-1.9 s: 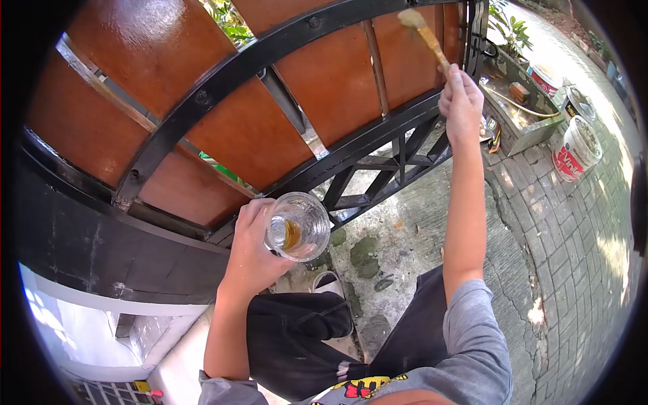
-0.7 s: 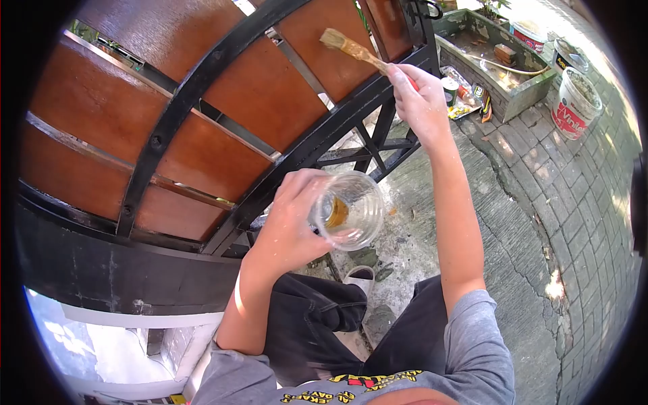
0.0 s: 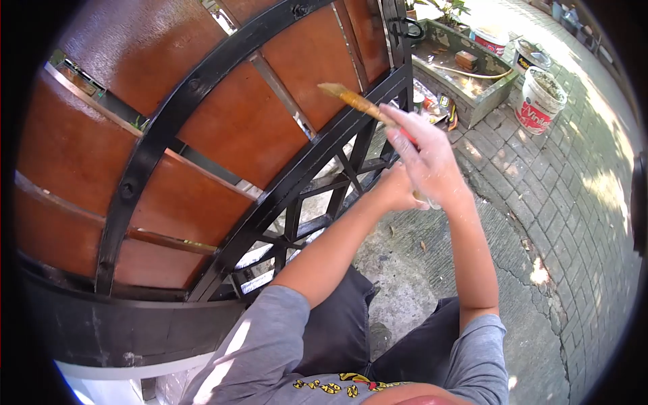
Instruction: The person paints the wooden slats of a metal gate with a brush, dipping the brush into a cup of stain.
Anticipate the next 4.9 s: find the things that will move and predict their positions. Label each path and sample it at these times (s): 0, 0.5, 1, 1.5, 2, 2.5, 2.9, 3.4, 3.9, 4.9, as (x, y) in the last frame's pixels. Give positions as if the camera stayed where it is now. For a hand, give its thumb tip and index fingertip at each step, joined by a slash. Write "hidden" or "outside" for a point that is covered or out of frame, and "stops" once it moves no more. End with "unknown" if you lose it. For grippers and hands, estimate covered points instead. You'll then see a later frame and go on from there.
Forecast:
paintbrush with red-tipped wooden handle: (372, 110) (339, 82) (397, 42) (364, 83) (368, 81) (366, 79) (387, 58) (387, 83) (367, 84) (353, 76)
clear plastic cup of stain: (426, 197) (495, 205) (469, 186) (388, 189) (428, 187) (417, 195) (407, 200) (409, 206) (410, 205) (406, 200)
left hand: (432, 195)/(429, 167) (481, 222)/(487, 191) (458, 204)/(458, 165) (379, 212)/(380, 177) (417, 210)/(422, 175) (398, 211)/(416, 187) (384, 216)/(405, 194) (385, 222)/(402, 201) (385, 222)/(404, 201) (383, 218)/(401, 194)
right hand: (389, 133)/(387, 108) (356, 113)/(352, 88) (420, 69)/(421, 46) (385, 104)/(378, 84) (384, 97)/(381, 85) (389, 92)/(382, 80) (407, 79)/(401, 67) (408, 89)/(404, 80) (378, 101)/(389, 110) (367, 100)/(369, 94)

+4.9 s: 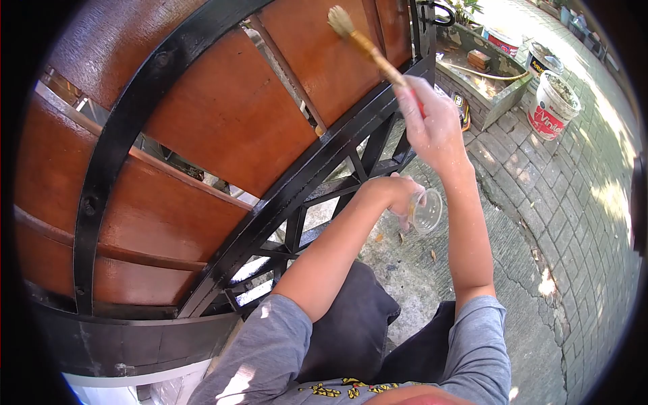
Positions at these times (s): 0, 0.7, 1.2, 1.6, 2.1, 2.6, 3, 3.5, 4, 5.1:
paintbrush with red-tipped wooden handle: (380, 60) (368, 115) (368, 111) (361, 96) (370, 91) (397, 63) (362, 123) (402, 63) (414, 66) (441, 65)
clear plastic cup of stain: (425, 211) (426, 209) (429, 211) (429, 211) (428, 210) (428, 209) (431, 210) (431, 211) (435, 210) (393, 253)
left hand: (399, 230)/(419, 203) (403, 230)/(420, 204) (405, 230)/(422, 204) (405, 229)/(422, 202) (404, 229)/(421, 203) (404, 229)/(421, 202) (406, 229)/(424, 203) (410, 229)/(425, 203) (412, 229)/(427, 203) (388, 283)/(389, 228)
right hand: (397, 90)/(398, 84) (396, 128)/(412, 133) (397, 127)/(409, 133) (389, 119)/(388, 115) (401, 108)/(400, 107) (427, 81)/(426, 79) (382, 143)/(383, 133) (421, 86)/(421, 77) (436, 83)/(436, 79) (484, 101)/(468, 112)

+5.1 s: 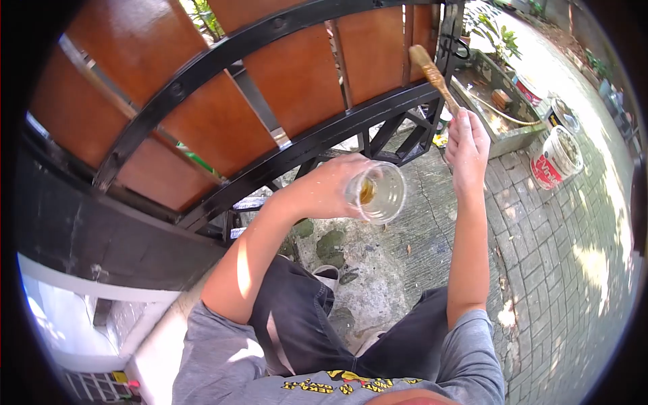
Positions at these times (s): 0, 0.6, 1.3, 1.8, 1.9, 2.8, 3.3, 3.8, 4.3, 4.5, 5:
paintbrush with red-tipped wooden handle: (438, 82) (413, 82) (428, 59) (422, 72) (426, 76) (375, 112) (378, 114) (402, 100) (388, 99) (384, 98) (404, 88)
clear plastic cup of stain: (377, 192) (304, 210) (344, 200) (336, 194) (334, 190) (343, 193) (342, 203) (327, 209) (327, 200) (328, 200) (320, 199)
left hand: (368, 214)/(378, 174) (307, 230)/(303, 194) (332, 217)/(342, 176) (331, 219)/(336, 175) (332, 218)/(335, 174) (336, 214)/(338, 174) (335, 222)/(337, 182) (321, 229)/(322, 190) (318, 221)/(321, 181) (317, 221)/(321, 181) (312, 219)/(315, 182)
right hand: (461, 110)/(450, 115) (425, 111)/(417, 112) (445, 87)/(440, 87) (437, 93)/(434, 89) (435, 96)/(434, 93) (392, 121)/(393, 118) (393, 120)/(394, 119) (421, 103)/(423, 97) (400, 95)/(400, 93) (391, 97)/(393, 94) (413, 90)/(414, 87)

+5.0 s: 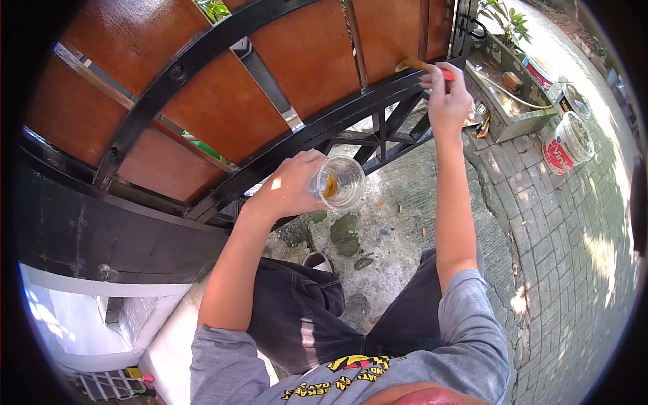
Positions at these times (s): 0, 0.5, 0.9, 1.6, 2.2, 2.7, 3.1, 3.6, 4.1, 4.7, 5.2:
paintbrush with red-tipped wooden handle: (424, 67) (429, 66) (403, 61) (402, 59) (403, 47) (409, 35) (408, 24) (402, 21) (422, 109) (361, 146) (384, 142)
clear plastic cup of stain: (338, 183) (347, 181) (361, 186) (355, 182) (354, 184) (356, 184) (352, 185) (350, 188) (334, 161) (333, 147) (355, 141)
left hand: (330, 205)/(332, 166) (335, 204)/(338, 165) (348, 207)/(355, 166) (344, 203)/(348, 162) (339, 207)/(346, 165) (340, 208)/(347, 166) (338, 207)/(344, 167) (338, 209)/(342, 170) (334, 183)/(324, 149) (351, 174)/(332, 144) (362, 165)/(345, 133)
right hand: (434, 69)/(434, 66) (438, 71)/(440, 68) (422, 72)/(418, 62) (418, 64)/(419, 62) (423, 60)/(420, 58) (435, 55)/(434, 46) (434, 45)/(434, 37) (416, 44)/(417, 37) (479, 97)/(466, 94) (375, 151)/(371, 128) (488, 255)/(485, 264)

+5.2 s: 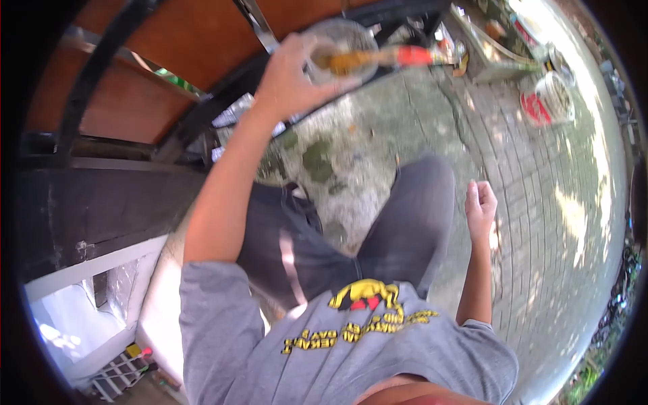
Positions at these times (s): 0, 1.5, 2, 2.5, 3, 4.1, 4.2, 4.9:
paintbrush with red-tipped wooden handle: (371, 58) (459, 105) (476, 124) (481, 125) (496, 201) hidden hidden hidden
clear plastic cup of stain: (339, 56) (447, 91) (471, 110) (477, 112) (489, 180) hidden hidden hidden
left hand: (346, 79)/(329, 47) (448, 124)/(451, 94) (465, 141)/(472, 110) (471, 140)/(480, 115) (483, 204)/(503, 175) unknown
right hand: (469, 182)/(466, 191) (407, 316)/(406, 319) (385, 323)/(384, 322) (386, 323)/(383, 324) (375, 373)/(370, 373) unknown

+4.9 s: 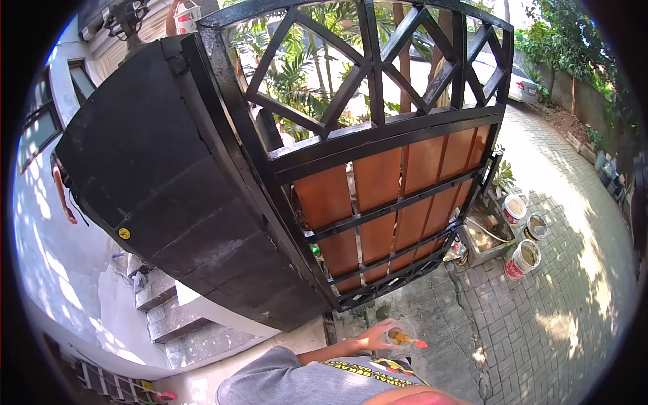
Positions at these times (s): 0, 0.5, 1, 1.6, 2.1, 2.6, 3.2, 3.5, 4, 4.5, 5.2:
paintbrush with red-tipped wooden handle: (407, 340) (397, 333) (425, 329) (446, 330) (447, 334) (456, 336) (455, 337) (453, 337) (451, 337) (453, 334) (452, 329)
clear plastic cup of stain: (399, 338) (388, 330) (416, 326) (438, 327) (439, 331) (448, 333) (447, 332) (445, 333) (446, 333) (449, 328) (448, 324)
black smartphone: hidden hidden hidden hidden hidden hidden hidden (476, 402) (468, 404) outside (471, 400)
left hand: (398, 348)/(402, 328) (389, 343)/(390, 322) (417, 340)/(416, 321) (439, 341)/(439, 322) (440, 343)/(439, 325) (448, 347)/(448, 328) (446, 347)/(446, 329) (445, 346)/(446, 329) (446, 346)/(450, 331) (447, 342)/(452, 328) (447, 337)/(450, 323)
right hand: (433, 334)/(433, 337) (433, 332)/(433, 336) (447, 337)/(447, 340) (454, 344)/(455, 347) (455, 353)/(457, 355) (454, 400)/(456, 400) (458, 398)/(460, 395) outside (481, 396)/(479, 399) outside outside/(469, 391)

